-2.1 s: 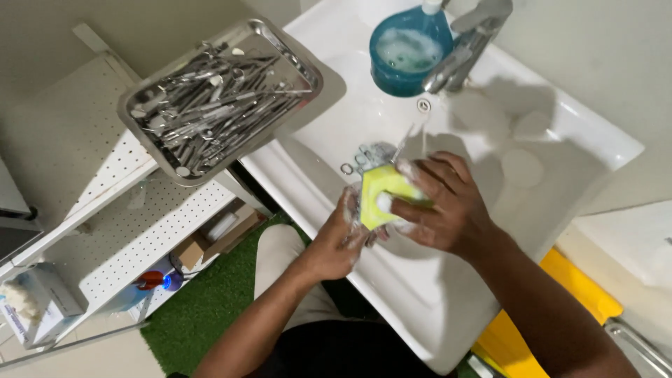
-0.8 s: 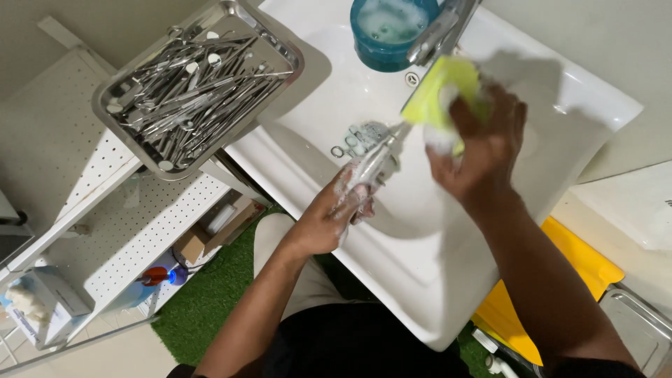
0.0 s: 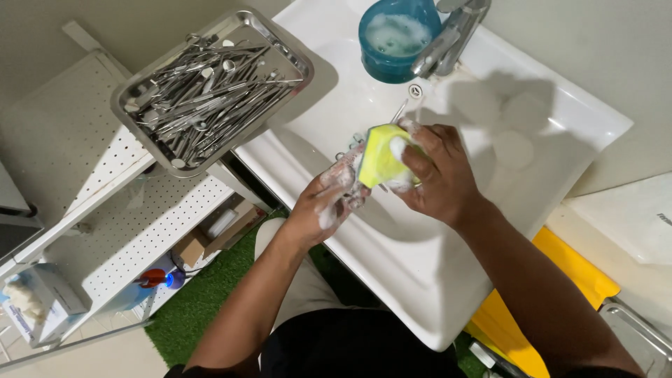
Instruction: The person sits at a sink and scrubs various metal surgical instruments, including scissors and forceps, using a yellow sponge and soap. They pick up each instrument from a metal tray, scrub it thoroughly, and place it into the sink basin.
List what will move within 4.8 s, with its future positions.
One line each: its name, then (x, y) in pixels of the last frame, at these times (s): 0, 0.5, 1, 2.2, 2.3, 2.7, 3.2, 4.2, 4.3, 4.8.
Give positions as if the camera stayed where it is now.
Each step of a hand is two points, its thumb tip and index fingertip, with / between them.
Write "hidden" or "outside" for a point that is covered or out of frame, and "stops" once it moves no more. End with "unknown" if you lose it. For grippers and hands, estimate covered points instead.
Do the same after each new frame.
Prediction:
yellow and green sponge: (385, 156) (400, 144) (385, 154) (390, 160) (399, 149) (384, 171) (380, 174) (434, 127) (431, 124) (455, 106)
steel forceps: (355, 173) (371, 150) (358, 184) (351, 139) (359, 143) (397, 132) (402, 134) (402, 164) (398, 166) (371, 137)
left hand: (348, 184)/(362, 154) (361, 196)/(367, 161) (358, 186)/(363, 156) (368, 151)/(367, 131) (369, 159)/(369, 137) (369, 194)/(383, 171) (375, 197)/(383, 163) (368, 200)/(384, 166) (369, 201)/(387, 167) (364, 170)/(369, 158)
right hand: (387, 179)/(400, 152) (401, 169)/(418, 132) (391, 186)/(378, 160) (400, 191)/(402, 134) (402, 185)/(408, 130) (398, 191)/(388, 177) (397, 198)/(386, 180) (451, 146)/(440, 117) (442, 156)/(436, 120) (450, 135)/(473, 88)

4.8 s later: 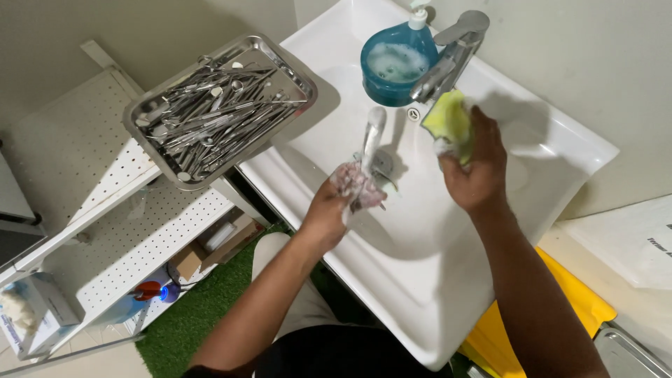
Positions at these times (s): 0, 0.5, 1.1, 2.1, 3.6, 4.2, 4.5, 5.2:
yellow and green sponge: (449, 125) (435, 127) (415, 148) (406, 160) (413, 144) (407, 155) (395, 152) (387, 164)
steel forceps: (370, 152) (364, 175) (370, 181) stops
slim steel dental instrument: hidden hidden hidden (234, 113) (329, 118) (363, 135) (358, 138) (355, 140)
left hand: (362, 184)/(367, 172) (386, 204)/(382, 203) (377, 170)/(378, 157) (243, 122)/(243, 124) (312, 103)/(314, 89) (342, 121)/(343, 105) (349, 120)/(347, 113) (338, 118)/(336, 111)
right hand: (445, 153)/(466, 109) (433, 152)/(460, 106) (419, 176)/(435, 127) (410, 185)/(420, 144) (417, 171)/(432, 127) (410, 184)/(398, 151) (404, 188)/(391, 152) (397, 198)/(380, 161)

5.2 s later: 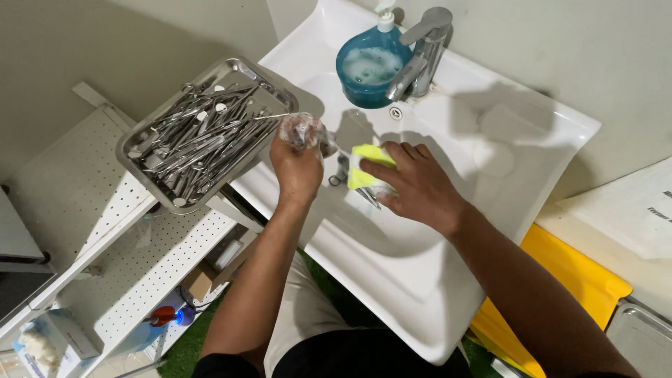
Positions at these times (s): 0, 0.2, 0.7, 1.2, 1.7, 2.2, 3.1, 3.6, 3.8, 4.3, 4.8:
yellow and green sponge: (370, 167) (390, 157) (424, 133) (413, 127) (354, 183) (362, 150) (351, 175) (344, 195) (365, 128) (350, 175) (353, 192)
slim steel dental instrument: (336, 147) (331, 142) (386, 148) (387, 166) (358, 153) (341, 155) (363, 141) (359, 156) (355, 179) (369, 137) (373, 149)
left hand: (318, 127)/(314, 121) (295, 122)/(290, 117) (352, 172)/(353, 165) (380, 211)/(391, 193) (336, 219)/(348, 197) (334, 210)/(343, 188) (335, 214)/(345, 198) (335, 218)/(347, 201) (343, 213)/(352, 202) (340, 224)/(354, 209) (340, 227)/(352, 218)
right hand: (384, 199)/(362, 165) (396, 184)/(391, 143) (425, 150)/(448, 102) (413, 155)/(429, 111) (361, 203)/(344, 191) (382, 179)/(374, 134) (364, 194)/(344, 182) (362, 216)/(340, 204) (383, 149)/(359, 136) (356, 193)/(341, 185) (367, 199)/(351, 197)

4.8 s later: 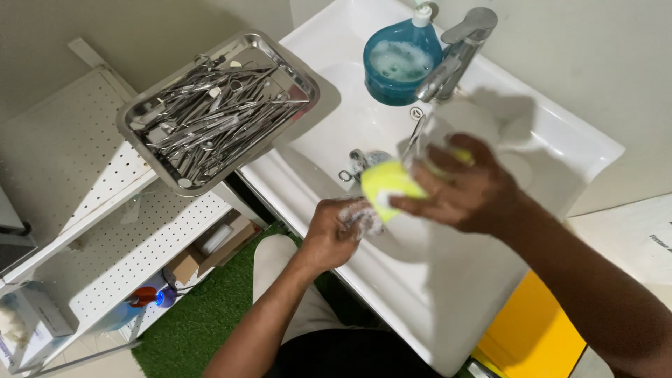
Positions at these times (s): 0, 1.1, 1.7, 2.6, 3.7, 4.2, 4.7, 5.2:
yellow and green sponge: (391, 188) (463, 137) (454, 162) (451, 139) (474, 113) (446, 143) (399, 198) (431, 168)
slim steel dental instrument: (410, 145) (406, 172) (399, 145) (400, 181) (410, 164) (395, 186) (410, 158) (395, 196)
left hand: (366, 222)/(380, 214) (356, 180)/(364, 173) (408, 181)/(412, 150) (381, 230)/(397, 220) (375, 222)/(399, 204) (381, 216)/(402, 205) (377, 229)/(396, 210) (380, 230)/(398, 216)
right hand: (403, 196)/(390, 193) (484, 165)/(482, 115) (465, 170)/(459, 142) (459, 168)/(448, 140) (472, 159)/(486, 112) (486, 144)/(431, 125) (417, 229)/(409, 193) (432, 200)/(424, 172)

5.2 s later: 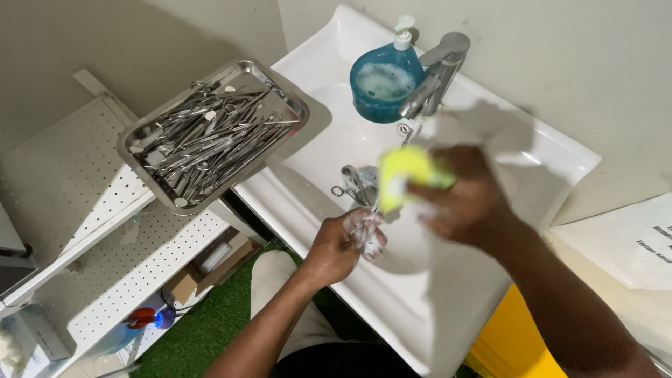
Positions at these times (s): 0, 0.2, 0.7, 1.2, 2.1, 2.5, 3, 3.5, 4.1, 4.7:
yellow and green sponge: (407, 175) (411, 164) (411, 144) (415, 144) (412, 149) (412, 149) (410, 149) (408, 145) (393, 169) (417, 116)
slim steel dental instrument: (378, 205) (380, 199) (354, 196) (354, 196) (354, 196) (354, 196) (354, 196) hidden hidden hidden
double-ended hooked dental probe: hidden hidden hidden hidden hidden (198, 135) (252, 120) (350, 175) (362, 180) (365, 190)
left hand: (365, 237)/(382, 223) (361, 236)/(382, 224) (336, 178)/(336, 180) (310, 152)/(318, 148) (203, 150)/(204, 151) (203, 148)/(203, 148) (267, 152)/(269, 138) (349, 202)/(358, 183) (351, 201)/(359, 184) (356, 211)/(366, 195)
right hand: (411, 206)/(400, 179) (415, 193)/(404, 182) (416, 170)/(415, 136) (420, 170)/(418, 138) (418, 173)/(416, 139) (418, 175)/(416, 140) (417, 174)/(415, 140) (416, 169)/(413, 136) (411, 193)/(411, 157) (422, 148)/(405, 128)

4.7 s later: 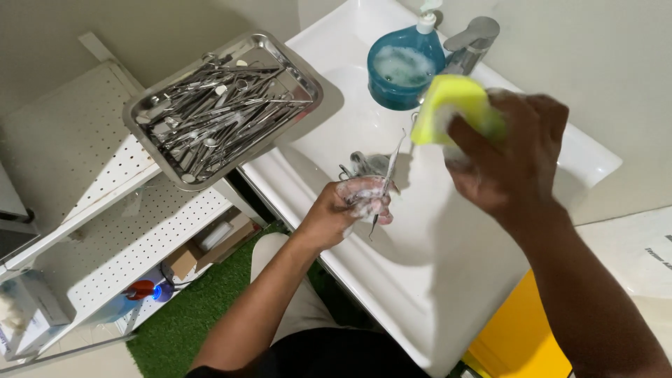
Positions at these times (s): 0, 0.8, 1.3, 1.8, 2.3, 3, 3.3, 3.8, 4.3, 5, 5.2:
yellow and green sponge: (454, 110) (397, 200) (409, 179) (411, 162) (429, 123) (406, 149) (396, 174) (459, 135) (444, 170) (467, 162) (482, 154)
double-ended hooked dental probe: (386, 184) (396, 162) (380, 209) (379, 205) (388, 175) (382, 188) (376, 207) (379, 167) (372, 145) (403, 179) (415, 179)
left hand: (376, 204)/(388, 189) (375, 209)/(383, 190) (380, 205)/(385, 189) (382, 207)/(384, 192) (384, 205)/(382, 192) (371, 211)/(381, 188) (374, 204)/(380, 185) (375, 194)/(381, 163) (375, 164)/(378, 150) (400, 198)/(410, 174) (398, 212)/(411, 178)
right hand: (454, 144)/(441, 122) (417, 237)/(396, 195) (427, 205)/(414, 169) (424, 187)/(413, 153) (448, 157)/(444, 114) (412, 181)/(398, 163) (412, 198)/(398, 177) (456, 165)/(471, 131) (452, 186)/(435, 152) (476, 171)/(454, 141) (495, 160)/(466, 136)

